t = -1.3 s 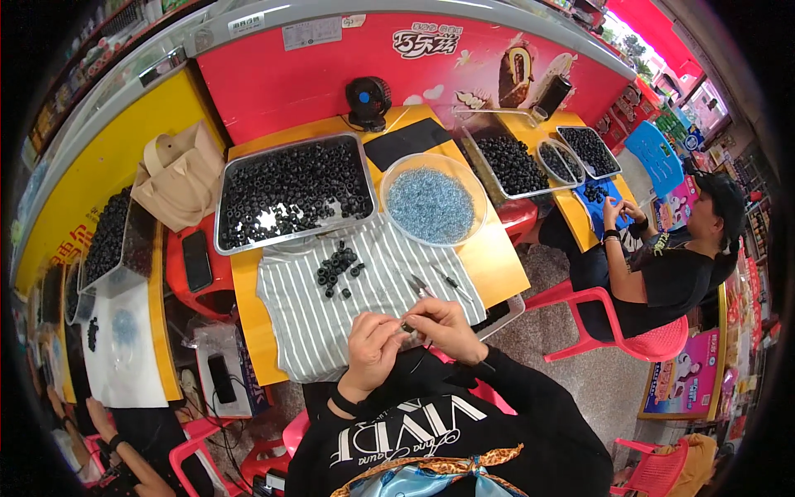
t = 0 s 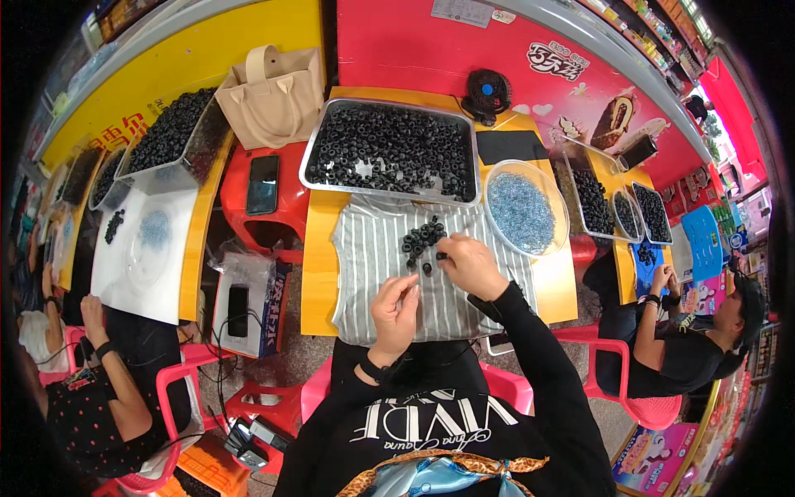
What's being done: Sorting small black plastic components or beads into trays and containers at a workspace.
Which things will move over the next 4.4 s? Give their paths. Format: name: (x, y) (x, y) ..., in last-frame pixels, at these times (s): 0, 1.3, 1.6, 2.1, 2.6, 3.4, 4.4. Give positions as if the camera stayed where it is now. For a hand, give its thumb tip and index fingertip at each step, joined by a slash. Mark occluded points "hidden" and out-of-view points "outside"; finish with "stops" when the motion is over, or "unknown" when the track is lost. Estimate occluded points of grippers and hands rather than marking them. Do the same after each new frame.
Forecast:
black plastic ring component: (442, 256) (434, 281) (434, 281) (436, 286) (431, 294) (437, 321) (430, 305)
left hand: (415, 288)/(416, 276) (496, 448)/(519, 438) outside (437, 294)/(437, 280) (436, 303)/(437, 289) (438, 325)/(444, 315) (424, 304)/(435, 295)
right hand: (445, 262)/(447, 254) (471, 278)/(473, 272) (461, 278)/(471, 276) (459, 277)/(463, 275) (462, 280)/(463, 277) (445, 323)/(451, 322) (450, 315)/(453, 307)

